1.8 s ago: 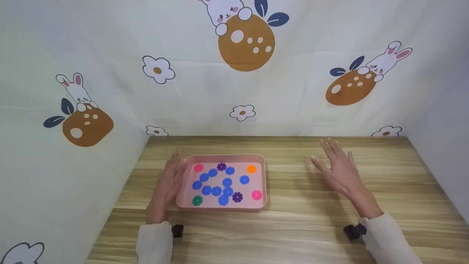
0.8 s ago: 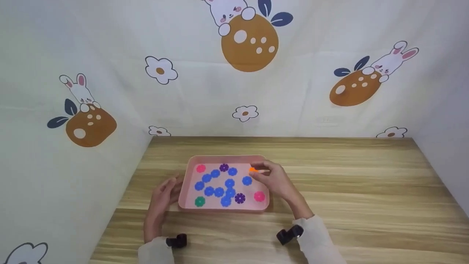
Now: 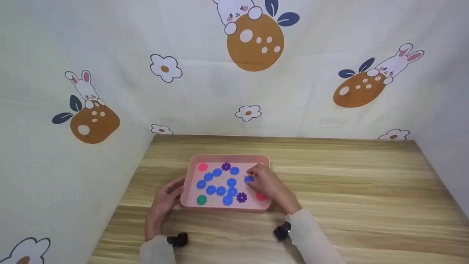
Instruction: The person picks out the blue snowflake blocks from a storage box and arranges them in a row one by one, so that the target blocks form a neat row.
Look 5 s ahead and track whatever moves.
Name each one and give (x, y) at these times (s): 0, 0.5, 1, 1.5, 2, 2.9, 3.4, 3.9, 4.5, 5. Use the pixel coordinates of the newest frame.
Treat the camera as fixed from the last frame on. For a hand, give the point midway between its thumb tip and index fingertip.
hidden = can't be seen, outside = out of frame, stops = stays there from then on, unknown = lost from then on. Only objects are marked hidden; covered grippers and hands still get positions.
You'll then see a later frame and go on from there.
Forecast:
blue snowflake block: (249, 179) (249, 180) (249, 180) (249, 181) (248, 180) (272, 159) (282, 163) (282, 168) stops
right hand: (243, 180) (244, 180) (244, 182) (247, 186) (245, 185) (268, 163) (280, 166) (281, 171) (267, 161) (244, 170)

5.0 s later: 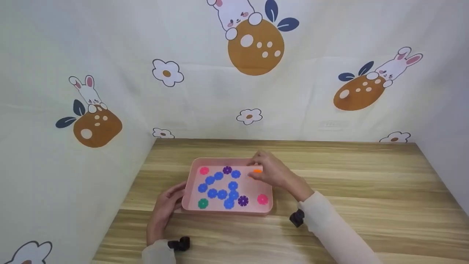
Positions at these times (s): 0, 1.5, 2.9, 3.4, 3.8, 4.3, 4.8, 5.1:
blue snowflake block: (229, 204) (229, 203) (251, 173) (276, 167) (290, 168) (294, 173) stops
right hand: (245, 173) (223, 206) (250, 177) (275, 170) (290, 172) (293, 176) (291, 174) (279, 165)

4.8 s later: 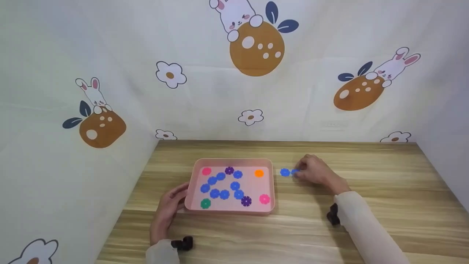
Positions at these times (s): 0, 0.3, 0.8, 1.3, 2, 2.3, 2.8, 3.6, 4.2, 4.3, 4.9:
blue snowflake block: (239, 194) (239, 194) (239, 194) (239, 194) (239, 194) (238, 194) (239, 195) (238, 195) (239, 184) (242, 182) (275, 170)
right hand: (292, 174) (281, 165) (254, 169) (236, 185) (235, 194) (235, 195) (236, 196) (236, 197) (237, 187) (240, 185) (274, 174)

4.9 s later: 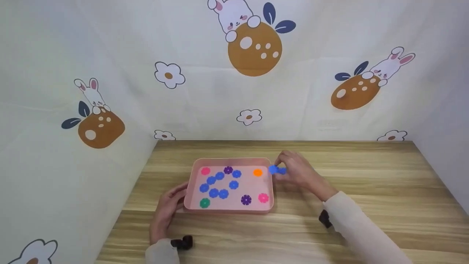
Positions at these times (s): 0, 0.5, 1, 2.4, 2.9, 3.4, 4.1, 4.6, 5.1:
blue snowflake block: (273, 169) (296, 168) (303, 170) stops
right hand: (273, 173) (296, 172) (303, 173) (280, 161) (252, 167) (236, 174) (229, 181) (230, 184) (229, 186)

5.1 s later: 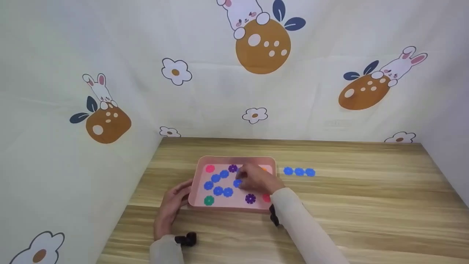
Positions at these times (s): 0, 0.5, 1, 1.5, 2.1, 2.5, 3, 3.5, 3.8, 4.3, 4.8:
blue snowflake block: (237, 183) (238, 183) (238, 184) (240, 182) (254, 175) (269, 172) (289, 169) (313, 171) (319, 172) stops
right hand: (233, 184) (233, 187) (233, 187) (235, 185) (250, 178) (266, 175) (287, 173) (310, 175) (316, 176) (318, 176) (307, 162)

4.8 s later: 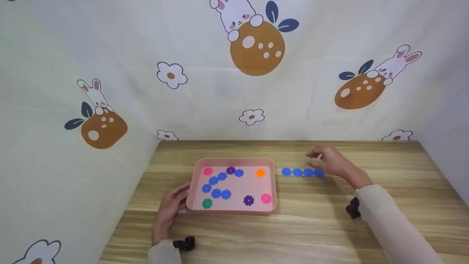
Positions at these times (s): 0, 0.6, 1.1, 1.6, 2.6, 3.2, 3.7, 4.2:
right hand: (304, 163) (275, 158) (252, 169) (239, 169) (235, 170) (235, 172) (235, 174) (235, 176)

